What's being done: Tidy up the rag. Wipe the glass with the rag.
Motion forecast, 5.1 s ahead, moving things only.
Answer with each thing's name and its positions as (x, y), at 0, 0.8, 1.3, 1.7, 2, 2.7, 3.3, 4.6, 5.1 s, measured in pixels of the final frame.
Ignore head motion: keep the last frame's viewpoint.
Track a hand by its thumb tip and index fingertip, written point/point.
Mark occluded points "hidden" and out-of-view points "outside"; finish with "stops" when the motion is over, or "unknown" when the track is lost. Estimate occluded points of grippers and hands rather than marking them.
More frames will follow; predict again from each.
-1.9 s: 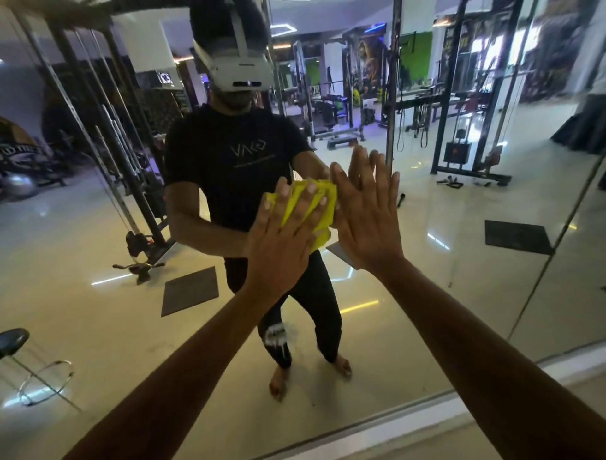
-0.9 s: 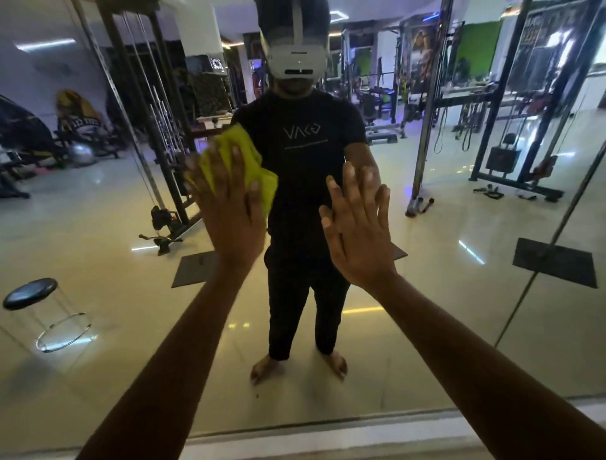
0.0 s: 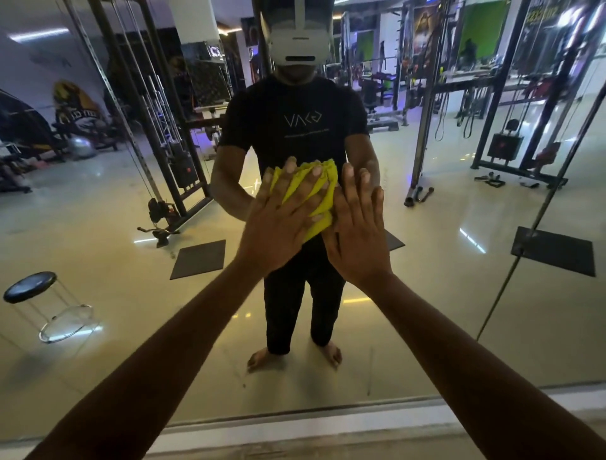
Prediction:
yellow rag: (303, 197) (272, 322) (256, 353) (242, 363) (223, 378) (277, 317) (283, 304) (236, 309) (224, 318)
left hand: (319, 217)/(326, 181) (249, 297)/(267, 296) (224, 329)/(231, 332) (208, 338)/(213, 338) (197, 341)/(204, 338) (221, 328)/(221, 308) (233, 306)/(223, 278) (183, 306)/(173, 281) (155, 315)/(147, 290)
right hand: (328, 214)/(342, 177) (278, 304)/(279, 302) (263, 337)/(273, 329) (249, 355)/(258, 339) (227, 356)/(236, 347) (274, 325)/(283, 320) (266, 315)/(286, 299) (220, 308)/(236, 285) (221, 310)/(236, 295)

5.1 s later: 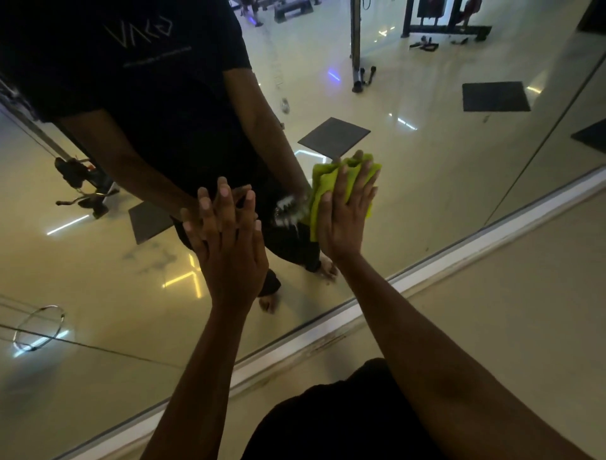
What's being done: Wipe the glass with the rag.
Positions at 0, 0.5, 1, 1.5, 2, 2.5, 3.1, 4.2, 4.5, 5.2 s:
yellow rag: (341, 197) (319, 204) (293, 233) (315, 247) (337, 221) (328, 203) (285, 227) (264, 198) (258, 211) (200, 247)
left hand: (252, 224)/(236, 191) (246, 223)/(235, 192) (244, 224)/(234, 193) (257, 238)/(244, 211) (258, 241)/(246, 214) (238, 234)/(227, 205) (223, 225)/(209, 189) (163, 234)/(126, 203) (171, 233)/(130, 203) (97, 273)/(59, 246)
right hand: (328, 192)/(352, 161) (304, 191)/(328, 163) (267, 248)/(271, 216) (299, 259)/(300, 234) (319, 217)/(337, 189) (317, 192)/(338, 168) (262, 232)/(270, 198) (246, 189)/(272, 161) (243, 203)/(265, 170) (185, 245)/(196, 209)

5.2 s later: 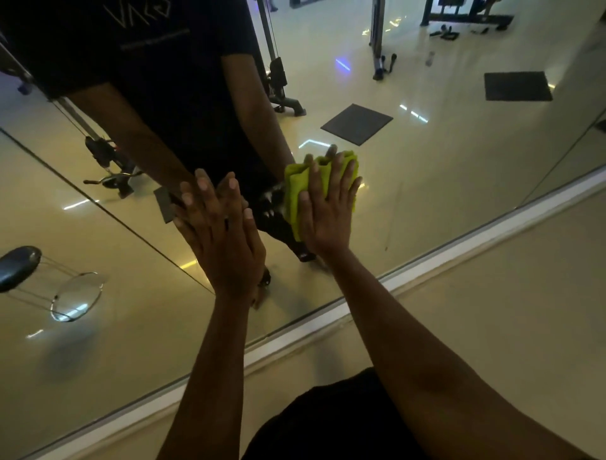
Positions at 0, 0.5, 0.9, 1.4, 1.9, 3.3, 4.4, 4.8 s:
yellow rag: (322, 193) (314, 183) (310, 193) (283, 215) (285, 236) (318, 219) (310, 193) (279, 178)
left hand: (241, 210)/(218, 182) (232, 201)/(204, 170) (226, 204)/(203, 171) (227, 211)/(206, 178) (236, 229)/(223, 201) (249, 236)/(242, 208) (216, 233)/(198, 202) (189, 229)/(171, 195)
right hand: (306, 191)/(324, 157) (309, 171)/(340, 146) (300, 185)/(330, 157) (262, 217)/(280, 185) (265, 243)/(269, 215) (299, 218)/(316, 192) (289, 190)/(305, 155) (253, 172)/(266, 131)

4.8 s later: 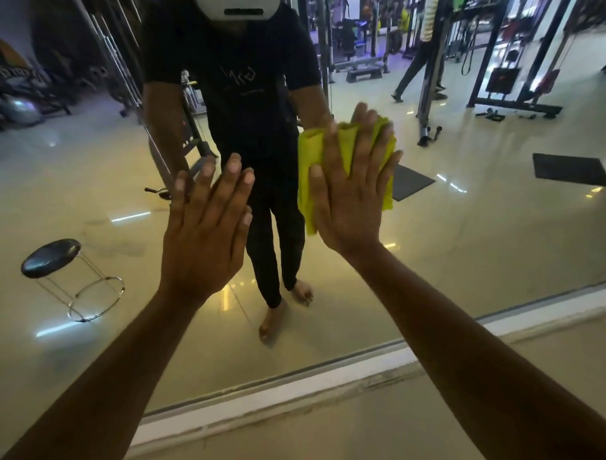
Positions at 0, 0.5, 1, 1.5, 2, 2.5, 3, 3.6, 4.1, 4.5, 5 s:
yellow rag: (347, 175) (325, 171) (275, 212) (244, 209) (178, 227) (145, 240) (118, 264) (122, 242) (117, 291) (131, 285) (136, 283)
left hand: (242, 213)/(235, 170) (233, 200)/(217, 151) (212, 211)/(201, 164) (118, 207)/(93, 163) (68, 222)/(36, 178) (63, 243)/(33, 204) (15, 251)/outside outside (31, 288)/(9, 251) (49, 289)/(29, 253) (48, 287)/(24, 251)
right hand: (321, 165)/(343, 124) (286, 164)/(313, 119) (241, 229)/(240, 185) (222, 210)/(233, 164) (157, 219)/(184, 179) (116, 232)/(149, 197) (109, 263)/(100, 225) (100, 226)/(138, 198) (95, 288)/(112, 254) (110, 279)/(125, 248) (115, 296)/(113, 261)

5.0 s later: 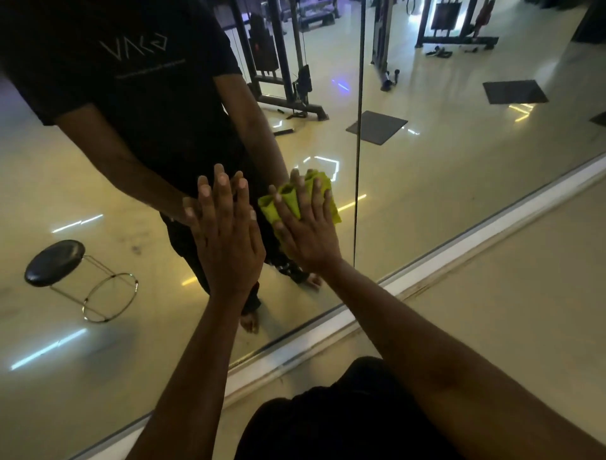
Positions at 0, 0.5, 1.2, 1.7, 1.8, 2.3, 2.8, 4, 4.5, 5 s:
yellow rag: (299, 204) (299, 172) (230, 199) (236, 207) (234, 196) (155, 226) (138, 245) (207, 244) (193, 252) (173, 258)
left hand: (246, 212)/(226, 179) (206, 189)/(182, 145) (149, 213)/(121, 167) (129, 229)/(90, 191) (110, 232)/(69, 194) (65, 244)/(22, 202) (57, 252)/(22, 209) (105, 267)/(70, 235) (116, 264)/(73, 236) (96, 264)/(59, 233)
right hand: (277, 222)/(279, 187) (281, 172)/(298, 130) (205, 223)/(203, 183) (218, 204)/(235, 163) (217, 191)/(244, 154) (130, 232)/(147, 190) (131, 255)/(116, 215) (190, 243)/(215, 211) (173, 250)/(194, 219) (146, 288)/(136, 253)

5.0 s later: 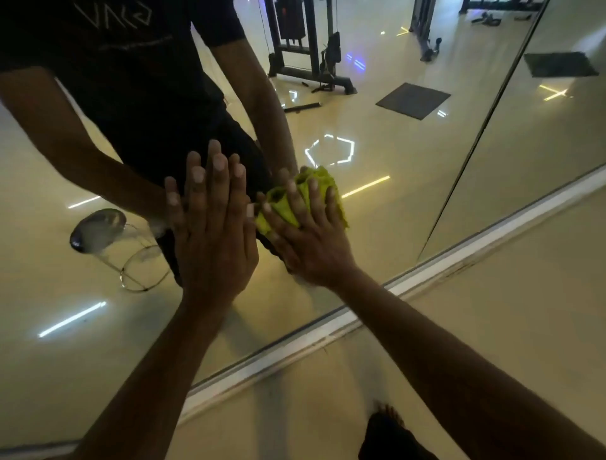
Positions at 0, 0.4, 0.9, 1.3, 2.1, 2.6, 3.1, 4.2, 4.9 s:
yellow rag: (302, 206) (301, 190) (304, 168) (296, 138) (177, 144) (154, 200) (164, 227) (152, 261) (177, 278)
left hand: (241, 206)/(220, 165) (233, 196)/(208, 151) (191, 190)/(150, 143) (163, 195)/(119, 141) (36, 213)/outside (30, 226)/outside (41, 247)/outside (41, 278)/outside (88, 291)/(42, 265)
right hand: (272, 238)/(267, 199) (275, 220)/(266, 181) (275, 179)/(287, 127) (274, 136)/(305, 87) (147, 140)/(186, 81) (114, 204)/(131, 144) (140, 248)/(138, 194) (134, 278)/(119, 235) (154, 300)/(147, 262)

